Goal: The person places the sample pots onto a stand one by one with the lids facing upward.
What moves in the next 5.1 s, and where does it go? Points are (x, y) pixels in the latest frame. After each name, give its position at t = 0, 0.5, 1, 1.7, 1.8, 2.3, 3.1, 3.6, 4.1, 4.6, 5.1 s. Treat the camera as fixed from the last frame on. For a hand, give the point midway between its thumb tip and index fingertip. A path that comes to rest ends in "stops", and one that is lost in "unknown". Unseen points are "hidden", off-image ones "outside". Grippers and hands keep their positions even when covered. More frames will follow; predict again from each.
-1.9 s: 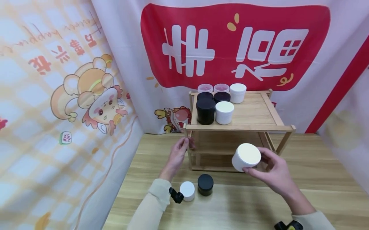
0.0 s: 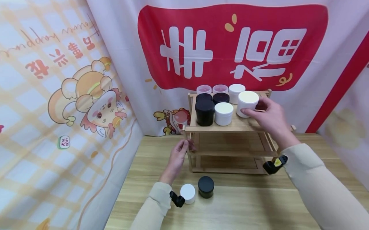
large white sample pot: (247, 103) (242, 100) stops

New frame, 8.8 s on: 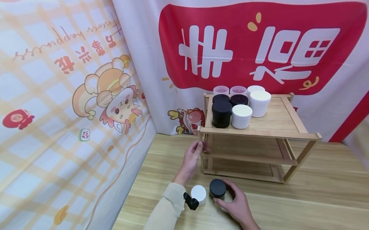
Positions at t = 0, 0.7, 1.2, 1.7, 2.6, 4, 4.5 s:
large black sample pot: (217, 190) (219, 189) (221, 188) (232, 179) (252, 159) (274, 121) (272, 117)
right hand: (214, 189) (216, 190) (218, 189) (229, 180) (250, 160) (271, 121) (269, 117)

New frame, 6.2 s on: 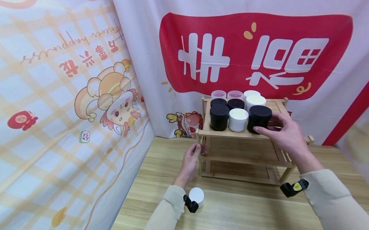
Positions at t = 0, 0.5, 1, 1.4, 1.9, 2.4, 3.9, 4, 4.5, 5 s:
right hand: (257, 120) (257, 120) (257, 120) (260, 117) (275, 124) (237, 170) (196, 198) (196, 197) stops

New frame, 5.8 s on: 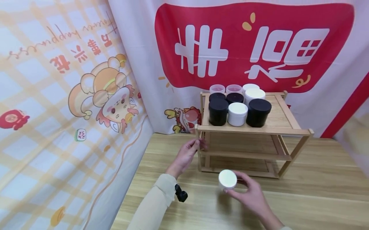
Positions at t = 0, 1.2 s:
small white sample pot: (228, 181) (293, 118)
right hand: (224, 181) (290, 115)

